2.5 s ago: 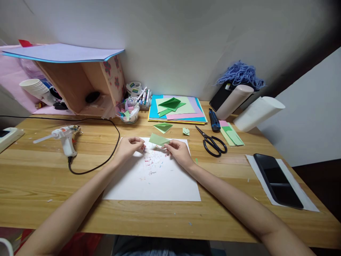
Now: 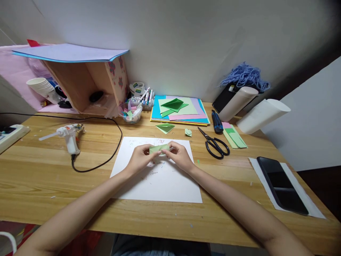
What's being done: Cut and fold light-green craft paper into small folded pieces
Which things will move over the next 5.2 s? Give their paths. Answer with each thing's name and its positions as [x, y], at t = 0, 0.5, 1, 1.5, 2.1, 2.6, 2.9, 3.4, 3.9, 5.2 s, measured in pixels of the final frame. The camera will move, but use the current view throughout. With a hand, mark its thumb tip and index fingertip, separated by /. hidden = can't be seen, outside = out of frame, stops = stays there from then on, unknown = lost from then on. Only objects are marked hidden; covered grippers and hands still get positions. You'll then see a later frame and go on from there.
small light-green paper square: [159, 149] [160, 151] [161, 152] stops
right hand: [164, 150]/[167, 153] [165, 149]/[164, 146] [164, 149]/[165, 149] [163, 151]/[163, 151] stops

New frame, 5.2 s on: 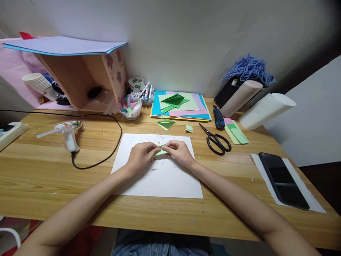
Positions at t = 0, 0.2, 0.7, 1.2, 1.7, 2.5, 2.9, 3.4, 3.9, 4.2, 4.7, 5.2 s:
small light-green paper square: [161, 151] [161, 147] [161, 146] [161, 152] [159, 148] [160, 150] [159, 147] [159, 143] [158, 146] [155, 146] [157, 145] [158, 144]
left hand: [159, 149]/[159, 151] [159, 145]/[159, 149] [158, 144]/[157, 150] [162, 149]/[157, 154] [161, 147]/[156, 152] [157, 144]/[153, 150] [156, 142]/[153, 146] [160, 148]/[159, 139] [155, 142]/[152, 154] [154, 141]/[152, 149] [159, 155]/[154, 155] [155, 150]/[151, 152]
right hand: [163, 147]/[164, 150] [161, 149]/[160, 150] [161, 148]/[161, 153] [166, 143]/[166, 152] [162, 147]/[163, 151] [166, 145]/[169, 149] [163, 147]/[165, 151] [165, 143]/[171, 148] [164, 150]/[170, 149] [161, 156]/[161, 149] [162, 153]/[162, 154] [162, 149]/[166, 150]

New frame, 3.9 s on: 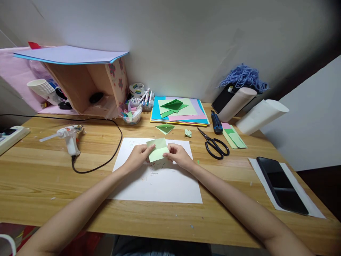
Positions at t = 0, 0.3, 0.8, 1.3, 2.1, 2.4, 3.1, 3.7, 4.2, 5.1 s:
small light-green paper square: [158, 150] [155, 150] [157, 149] [157, 148] [159, 147] [159, 148] [156, 149] [160, 156] stops
left hand: [155, 146]/[151, 158] [153, 146]/[152, 153] [159, 159]/[154, 159] [155, 154]/[151, 156] [156, 156]/[155, 154] [159, 154]/[155, 156] [154, 158]/[154, 154] [157, 150]/[157, 151] [156, 152]/[157, 154] [160, 155]/[157, 157]
right hand: [163, 155]/[170, 153] [161, 160]/[161, 154] [161, 157]/[162, 159] [162, 153]/[165, 154] [161, 153]/[165, 151] [162, 152]/[165, 151] [162, 156]/[159, 156] [164, 148]/[166, 151] [164, 153]/[161, 154] [162, 156]/[164, 159]

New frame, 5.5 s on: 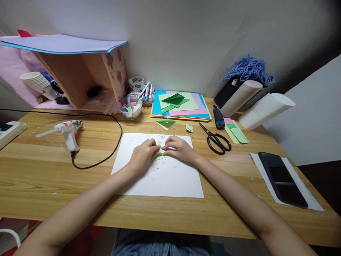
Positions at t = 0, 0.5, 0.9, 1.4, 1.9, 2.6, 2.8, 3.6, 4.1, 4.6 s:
left hand: [161, 152]/[161, 150] [161, 152]/[160, 151] [163, 153]/[160, 151] [164, 155]/[160, 154] [162, 155]/[158, 154] [157, 148]/[158, 141] [158, 147]/[156, 143] [158, 149]/[161, 148] [158, 151]/[160, 152] [158, 153]/[159, 154]
right hand: [164, 153]/[164, 151] [166, 153]/[164, 153] [166, 153]/[164, 154] [165, 155]/[172, 158] [166, 152]/[163, 151] stops

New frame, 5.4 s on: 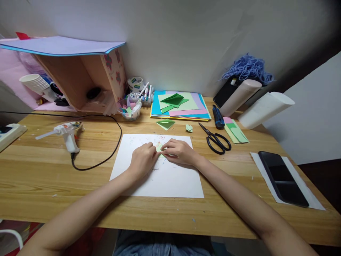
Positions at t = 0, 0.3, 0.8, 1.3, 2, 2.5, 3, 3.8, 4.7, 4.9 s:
left hand: [159, 152]/[154, 156] [159, 151]/[157, 148] [154, 149]/[156, 151] [155, 154]/[155, 157] [159, 152]/[159, 153] [158, 148]/[154, 153] [157, 149]/[151, 151] [161, 150]/[160, 147] [161, 151]/[159, 159] [162, 149]/[162, 156]
right hand: [166, 154]/[163, 156] [164, 152]/[163, 146] [167, 150]/[165, 151] [166, 152]/[165, 153] [165, 151]/[165, 152] [163, 148]/[167, 150] [163, 148]/[168, 150] unknown

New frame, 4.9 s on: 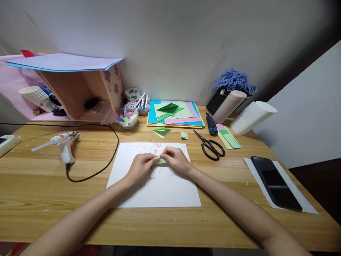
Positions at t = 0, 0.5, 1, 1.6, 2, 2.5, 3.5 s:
left hand: [158, 158]/[158, 164] [157, 155]/[159, 154] [158, 158]/[159, 159] [159, 158]/[158, 161] [158, 156]/[158, 161] [156, 156]/[158, 153] [157, 158]/[159, 158]

